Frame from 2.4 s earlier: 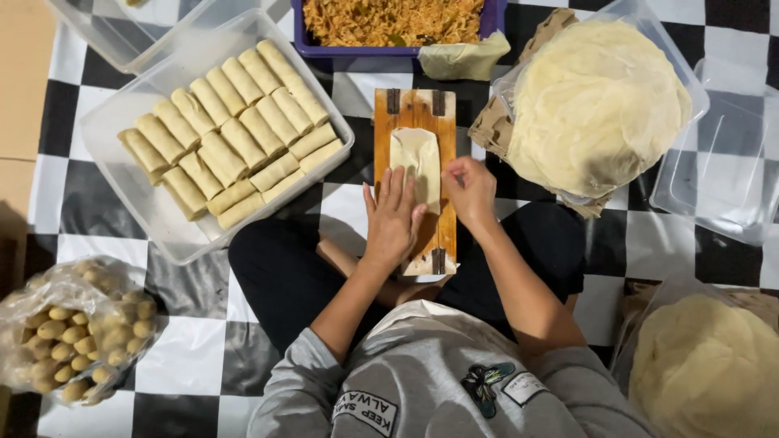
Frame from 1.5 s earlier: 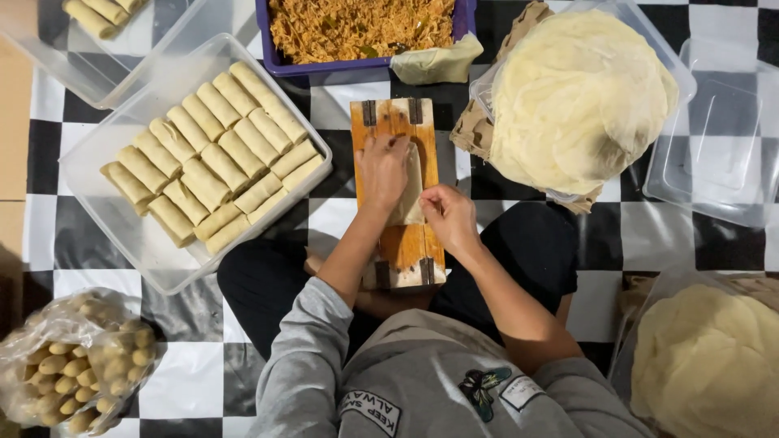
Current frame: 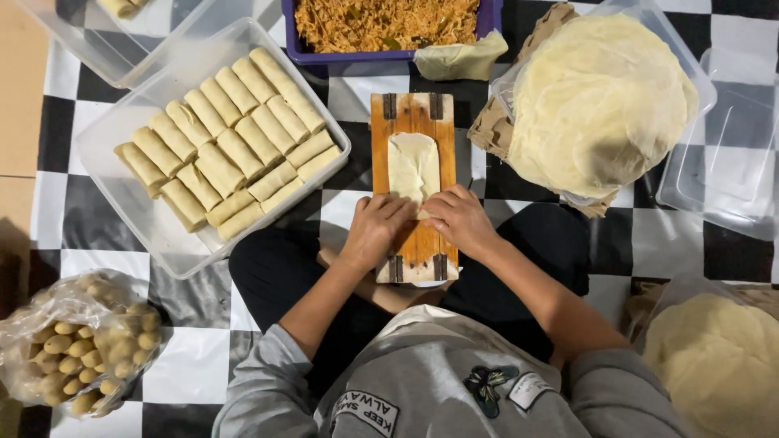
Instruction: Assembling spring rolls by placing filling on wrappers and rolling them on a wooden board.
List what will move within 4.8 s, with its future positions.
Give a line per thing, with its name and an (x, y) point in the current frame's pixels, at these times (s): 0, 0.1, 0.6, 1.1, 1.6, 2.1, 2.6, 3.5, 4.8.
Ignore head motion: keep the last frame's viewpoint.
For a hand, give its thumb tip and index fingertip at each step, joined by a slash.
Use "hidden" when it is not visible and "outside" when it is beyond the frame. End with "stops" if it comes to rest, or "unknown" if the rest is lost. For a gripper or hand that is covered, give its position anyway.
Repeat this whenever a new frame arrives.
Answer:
pale spring roll in its wrapper: (414, 174) (414, 174) (416, 171) (417, 163) (418, 153) (420, 140) (420, 115) (403, 217) (202, 178)
left hand: (416, 219)/(416, 205) (410, 216)/(408, 201) (416, 211)/(414, 191) (413, 178)/(410, 165) (408, 163)/(403, 152) (406, 170)/(405, 132) (403, 123)/(411, 103) (392, 231)/(388, 184) (193, 173)/(191, 178)
right hand: (424, 218)/(423, 209) (426, 217)/(424, 207) (428, 204)/(427, 193) (430, 168)/(429, 162) (432, 159)/(436, 155) (429, 166)/(432, 134) (420, 131)/(418, 107) (414, 232)/(410, 206) (328, 260)/(320, 237)

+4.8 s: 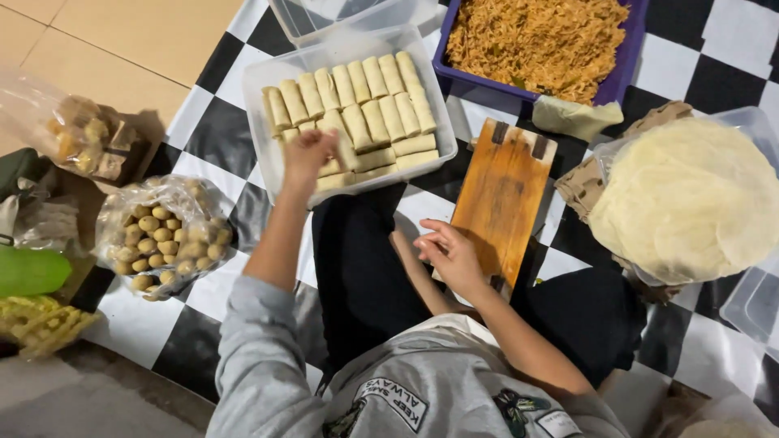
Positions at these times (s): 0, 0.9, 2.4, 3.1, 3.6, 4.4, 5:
pale spring roll in its wrapper: (337, 141) (307, 128) hidden hidden hidden hidden hidden
left hand: (334, 134)/(329, 138) (311, 105)/(303, 108) (316, 73)/(310, 80) (467, 201)/(479, 194) (463, 215)/(474, 206) stops
right hand: (421, 245)/(422, 223) (437, 241)/(435, 227) (474, 254)/(469, 244) (750, 265)/(744, 258) (726, 253)/(720, 250) (748, 247)/(735, 255) (754, 237)/(749, 240)

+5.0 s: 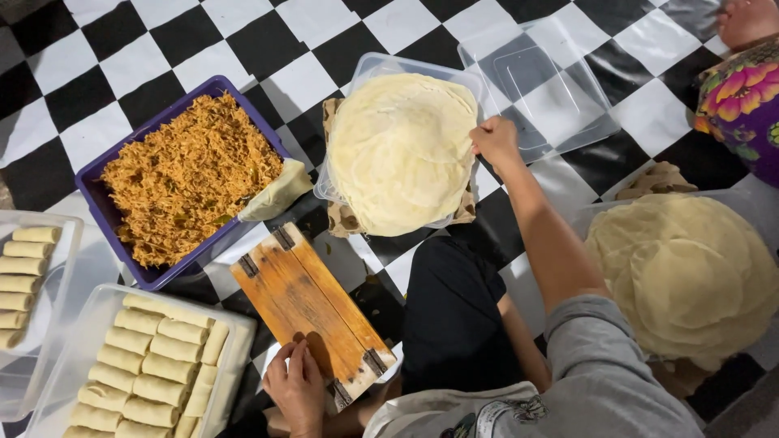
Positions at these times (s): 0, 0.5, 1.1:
left hand: (308, 354)/(303, 343) (309, 352)/(303, 342) (326, 292)/(323, 279)
right hand: (475, 134)/(476, 136) (444, 119)/(438, 111) (376, 84)/(376, 85)

